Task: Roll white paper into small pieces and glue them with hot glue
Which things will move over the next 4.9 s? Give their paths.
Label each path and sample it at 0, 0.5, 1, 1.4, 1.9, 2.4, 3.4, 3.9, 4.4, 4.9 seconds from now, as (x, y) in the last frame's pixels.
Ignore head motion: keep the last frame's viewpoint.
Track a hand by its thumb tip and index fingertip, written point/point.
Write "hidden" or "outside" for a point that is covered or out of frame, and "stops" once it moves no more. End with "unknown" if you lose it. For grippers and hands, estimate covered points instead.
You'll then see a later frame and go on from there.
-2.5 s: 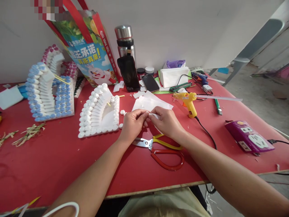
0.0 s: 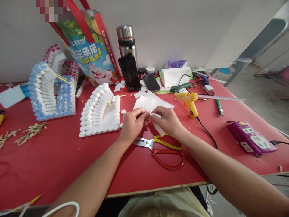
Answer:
left hand: (151, 112)/(152, 115) (150, 114)/(153, 111) (150, 115)/(155, 109) (152, 114)/(154, 110) (152, 114)/(152, 113) (152, 113)/(152, 115) (151, 112)/(150, 112) (154, 115)/(150, 115) (153, 117)/(148, 116) (153, 114)/(152, 116)
right hand: (151, 116)/(152, 120) (152, 114)/(152, 117) (150, 111)/(153, 115) (151, 113)/(152, 117) (152, 113)/(153, 116) (153, 107)/(155, 113) (152, 113)/(156, 117) (151, 115)/(155, 119) stops

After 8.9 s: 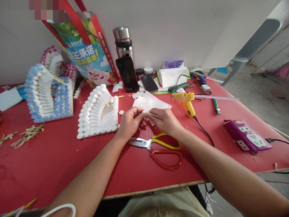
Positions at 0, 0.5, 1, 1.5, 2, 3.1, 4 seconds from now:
right hand: (148, 115)/(152, 122) (149, 116)/(150, 123) (148, 116)/(151, 122) (150, 115)/(153, 120) (150, 116)/(153, 122) (149, 115)/(153, 122) (149, 112)/(147, 119)

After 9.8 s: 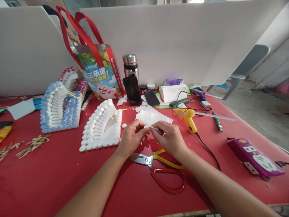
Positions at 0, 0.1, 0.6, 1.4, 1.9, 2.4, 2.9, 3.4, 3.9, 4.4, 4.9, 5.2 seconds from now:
left hand: (151, 128)/(148, 130) (151, 128)/(148, 130) (150, 129)/(151, 128) (150, 130)/(154, 126) (150, 131)/(151, 132) (151, 131)/(152, 130) (151, 130)/(150, 129) (152, 130)/(150, 130) (153, 132)/(148, 133) (152, 131)/(151, 128) (152, 132)/(150, 130) (152, 132)/(149, 132)
right hand: (153, 129)/(152, 134) (154, 130)/(151, 134) (153, 132)/(149, 134) (152, 129)/(153, 134) (153, 130)/(151, 133) (153, 121)/(151, 131) (151, 128)/(149, 129) (153, 128)/(153, 130) (154, 131)/(152, 133) (153, 130)/(151, 132) stops

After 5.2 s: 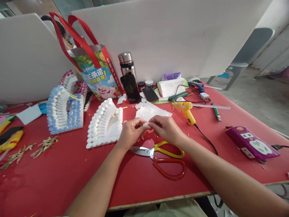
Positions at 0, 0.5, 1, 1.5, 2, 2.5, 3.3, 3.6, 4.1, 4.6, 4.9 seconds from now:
small rolled white paper piece: (146, 124) (146, 126) (148, 123) (147, 123) (149, 123) (150, 124) (150, 124) (147, 121) (142, 118) (139, 119) (139, 117)
yellow hot glue gun: (186, 110) (186, 110) (186, 110) (186, 110) (186, 110) (186, 110) (186, 110) (186, 110) (185, 110) (170, 98) (165, 111)
left hand: (151, 126)/(148, 127) (151, 129)/(147, 131) (151, 124)/(152, 124) (147, 122)/(150, 125) (150, 123)/(152, 126) (153, 125)/(153, 128) (154, 126)/(154, 126) (150, 122)/(149, 123) (144, 119)/(145, 120) (139, 117)/(140, 121) (139, 118)/(141, 121)
right hand: (151, 124)/(151, 128) (152, 126)/(150, 130) (150, 122)/(152, 126) (155, 113)/(152, 120) (153, 123)/(150, 121) (153, 123)/(152, 124) (152, 121)/(154, 124) (160, 120)/(171, 129) (182, 118)/(188, 119) (166, 106)/(165, 108) (162, 114)/(162, 123)

